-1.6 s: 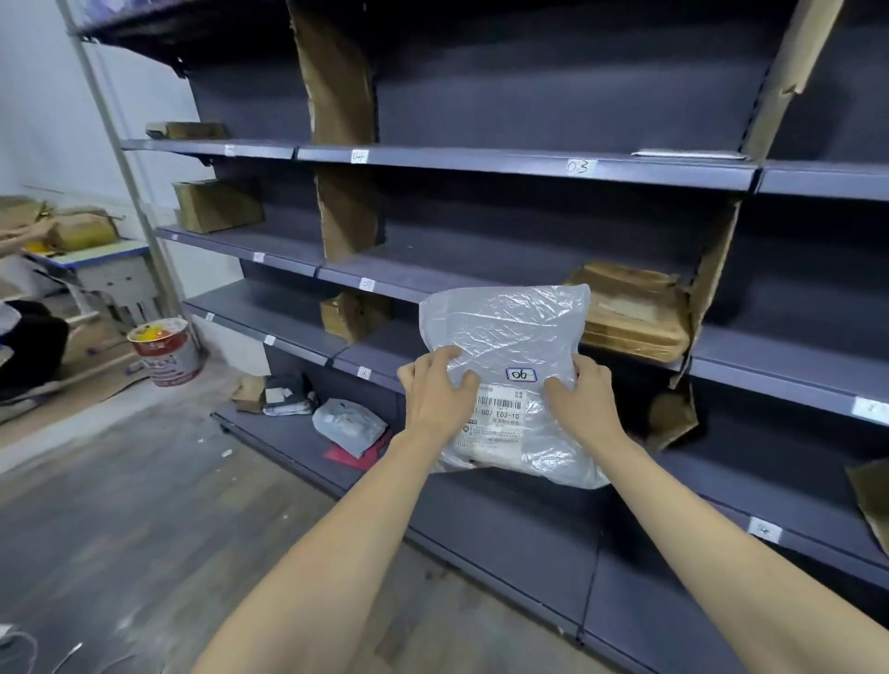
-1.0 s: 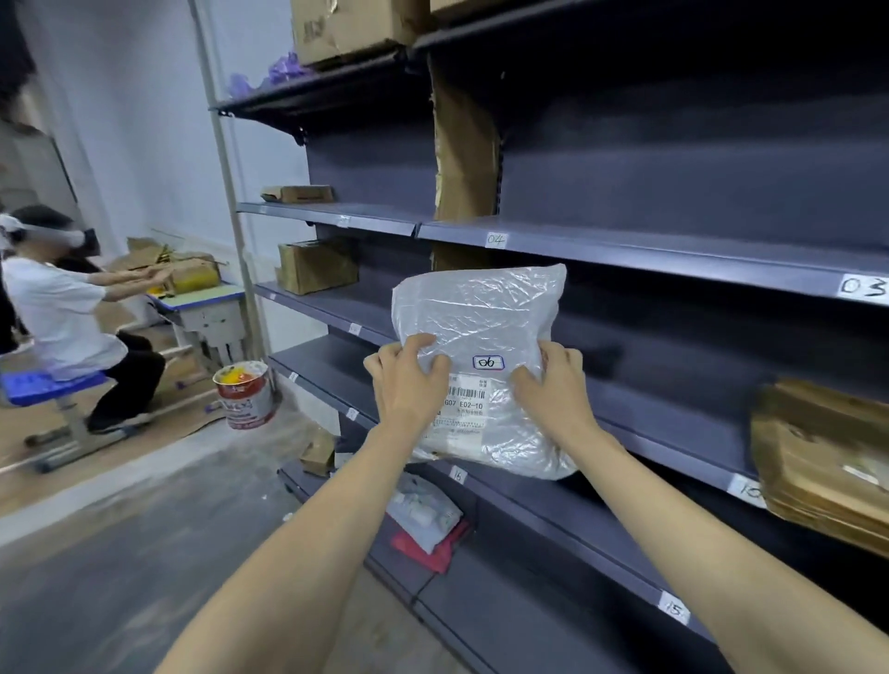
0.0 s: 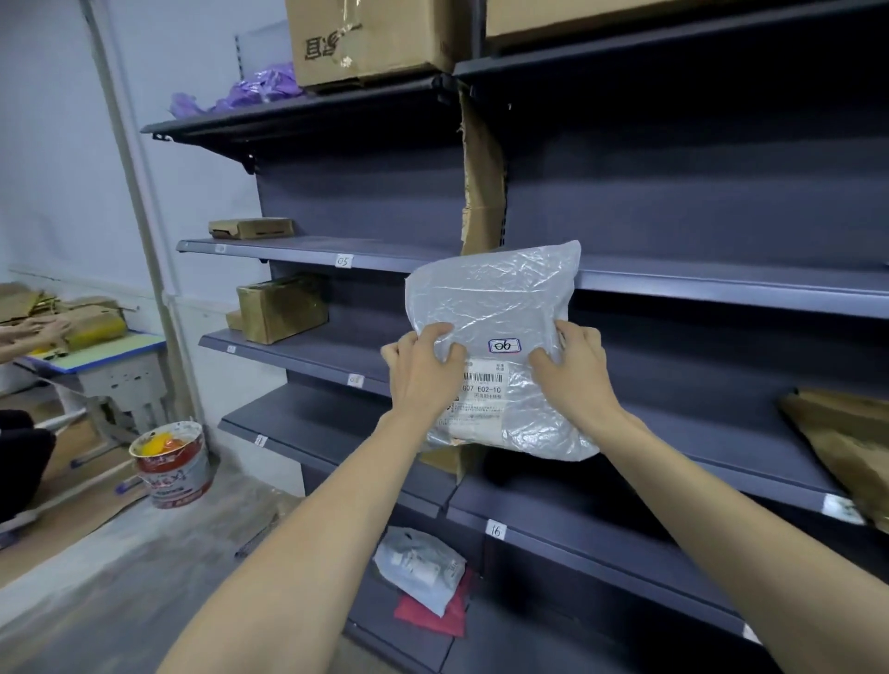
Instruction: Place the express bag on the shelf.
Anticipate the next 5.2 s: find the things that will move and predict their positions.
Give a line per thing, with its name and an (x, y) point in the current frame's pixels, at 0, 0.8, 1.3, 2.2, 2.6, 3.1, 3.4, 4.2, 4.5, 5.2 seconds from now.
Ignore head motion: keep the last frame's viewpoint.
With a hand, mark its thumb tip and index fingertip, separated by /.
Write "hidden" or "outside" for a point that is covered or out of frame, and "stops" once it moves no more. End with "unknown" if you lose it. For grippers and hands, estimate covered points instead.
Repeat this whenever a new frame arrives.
large grey plastic express bag marked 06: (497, 349) (680, 359) (393, 406) (316, 362) (313, 339) (282, 328) (249, 314) (129, 292) (167, 258) (274, 230)
left hand: (454, 345)/(451, 322) (629, 345)/(626, 321) (351, 400)/(340, 381) (290, 357)/(290, 348) (289, 332)/(291, 323) (257, 318)/(259, 310) (223, 305)/(224, 297) (94, 292)/(97, 291) (134, 258)/(137, 257) (254, 218)/(264, 227)
right hand: (539, 349)/(546, 321) (728, 365)/(732, 348) (422, 405)/(421, 396) (335, 358)/(349, 353) (331, 338)/(340, 334) (300, 329)/(310, 321) (266, 317)/(278, 305) (146, 290)/(159, 277) (184, 258)/(195, 243) (281, 223)/(298, 228)

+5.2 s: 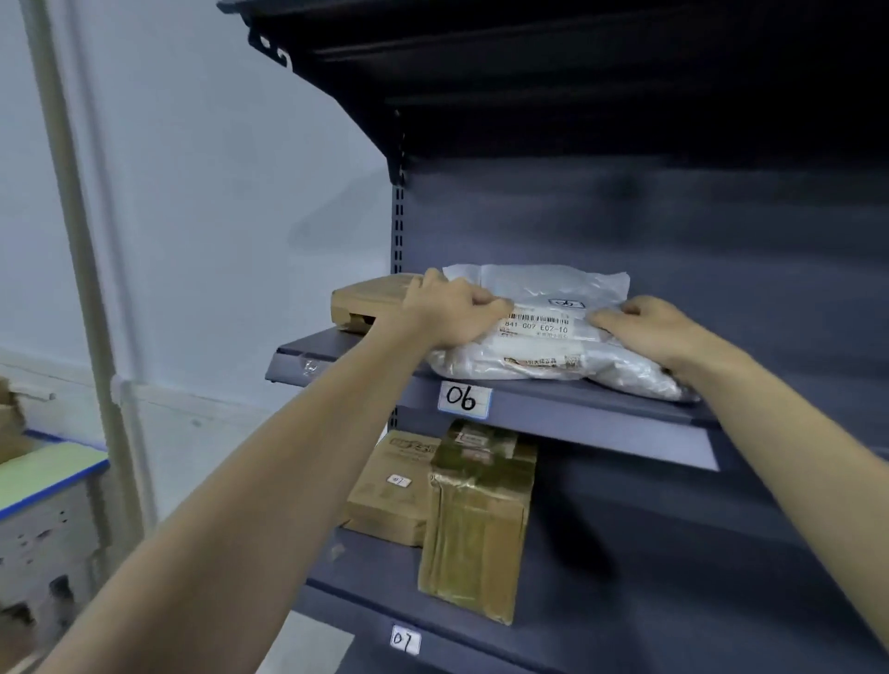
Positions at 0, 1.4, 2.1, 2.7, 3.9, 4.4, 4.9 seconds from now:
left hand: (510, 295)/(504, 313) (528, 308)/(532, 289) unknown
right hand: (585, 312)/(601, 320) (602, 327)/(614, 311) unknown

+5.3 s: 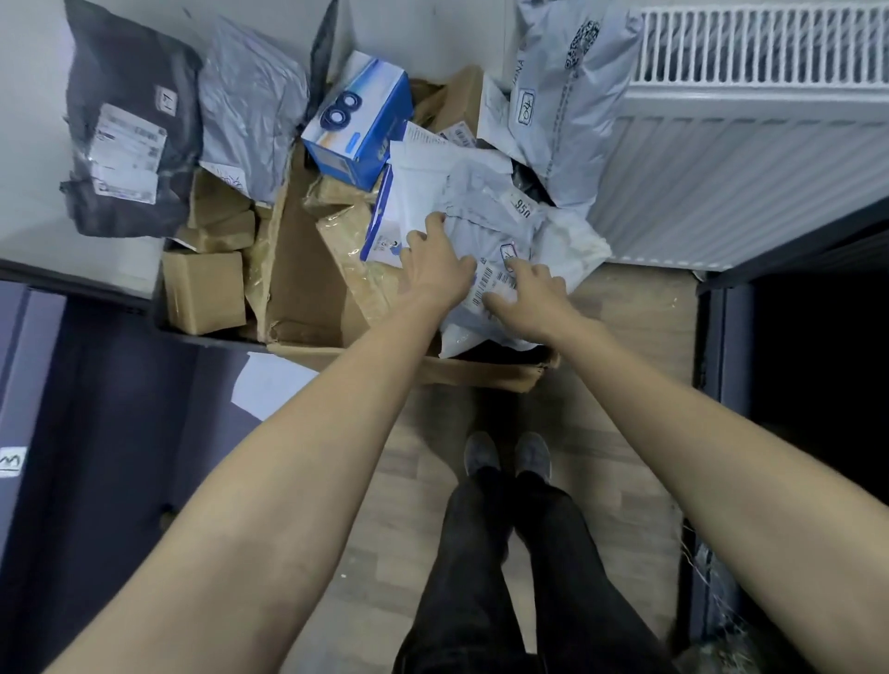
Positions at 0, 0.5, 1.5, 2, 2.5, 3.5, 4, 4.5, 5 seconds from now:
left hand: (468, 260)/(440, 217) (436, 246)/(419, 200) unknown
right hand: (485, 294)/(512, 260) (487, 256)/(520, 228) unknown

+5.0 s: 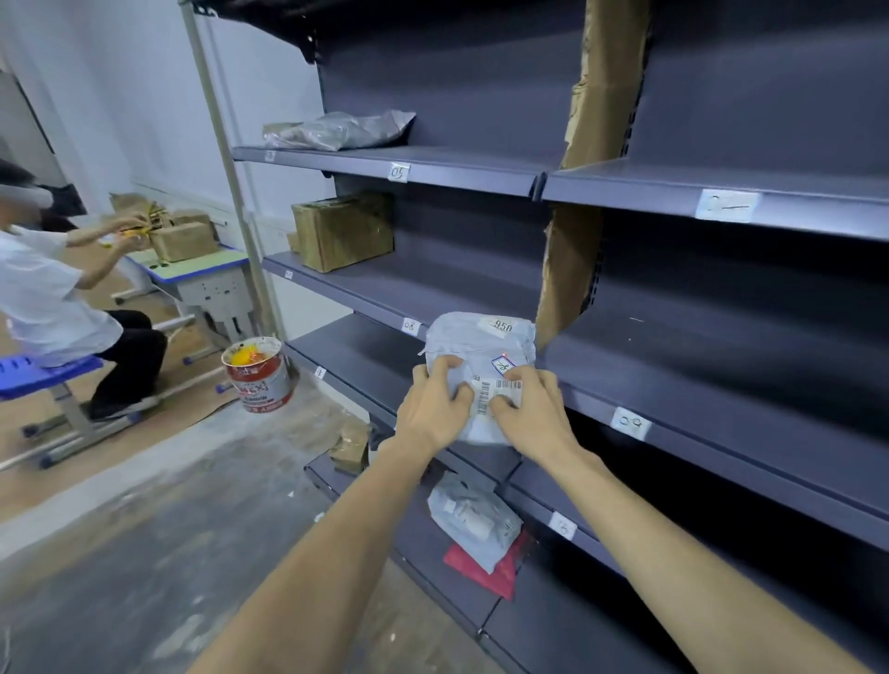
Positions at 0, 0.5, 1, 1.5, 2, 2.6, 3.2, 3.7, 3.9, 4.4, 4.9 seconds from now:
small grey express bag with 950 sticker: (479, 372) (463, 302) (507, 291) (514, 289) (503, 285) (479, 300) hidden hidden hidden hidden hidden
left hand: (464, 382)/(457, 360) (449, 311)/(449, 295) (508, 303)/(503, 287) (514, 304)/(513, 295) (504, 304)/(508, 293) (515, 377)/(526, 367) outside unknown
right hand: (498, 397)/(505, 374) (476, 320)/(496, 303) (516, 308)/(542, 306) (522, 307)/(552, 309) (511, 313)/(536, 315) (545, 431)/(578, 427) unknown

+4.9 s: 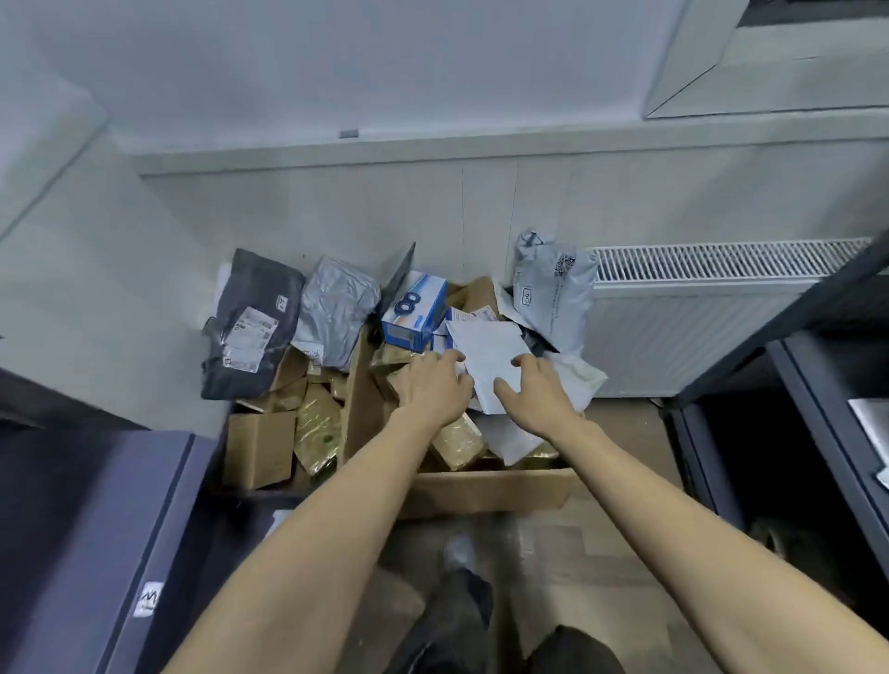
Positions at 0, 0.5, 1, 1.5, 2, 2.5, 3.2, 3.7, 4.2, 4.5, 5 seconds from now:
flat white bubble mailer marked 05: (490, 360) (490, 360) (495, 341) (440, 217) (454, 220) (374, 225) outside hidden hidden hidden hidden
left hand: (464, 370)/(457, 353) (465, 349)/(461, 337) (466, 353)/(460, 342) (410, 233)/(397, 249) (399, 224)/(380, 210) (318, 255)/(304, 240) outside unknown
right hand: (498, 379)/(514, 362) (463, 376)/(485, 360) (488, 359)/(488, 357) (493, 223)/(479, 212) (484, 211)/(519, 154) (404, 226)/(402, 163) outside unknown

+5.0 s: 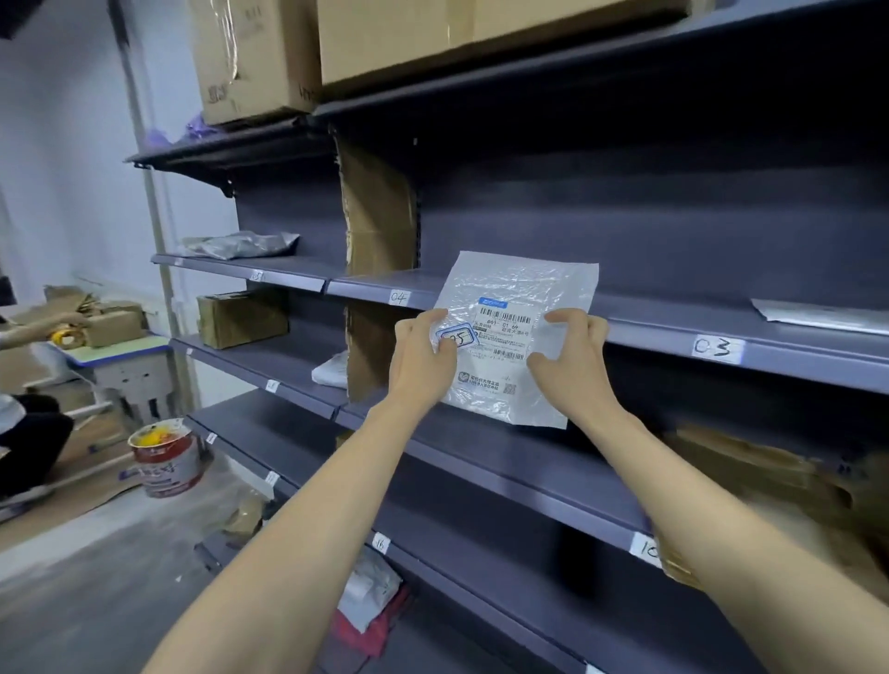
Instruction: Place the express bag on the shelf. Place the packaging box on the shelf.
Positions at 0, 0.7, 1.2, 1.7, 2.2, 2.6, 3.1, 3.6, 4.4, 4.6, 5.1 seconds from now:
flat white bubble mailer marked 05: (511, 338) (292, 273) (297, 253) (341, 264) (334, 261) (326, 258) (292, 256) hidden hidden hidden hidden
left hand: (444, 334)/(442, 310) (264, 298)/(261, 270) (269, 261)/(274, 244) (332, 263)/(341, 256) (326, 264)/(341, 259) (328, 260)/(338, 258) (330, 289)/(338, 284) (411, 559)/(455, 554) unknown
right hand: (540, 356)/(546, 318) (309, 289)/(308, 264) (308, 258)/(316, 240) (354, 267)/(378, 262) (350, 265)/(368, 272) (343, 259)/(357, 265) (339, 294)/(355, 288) (402, 649)/outside unknown

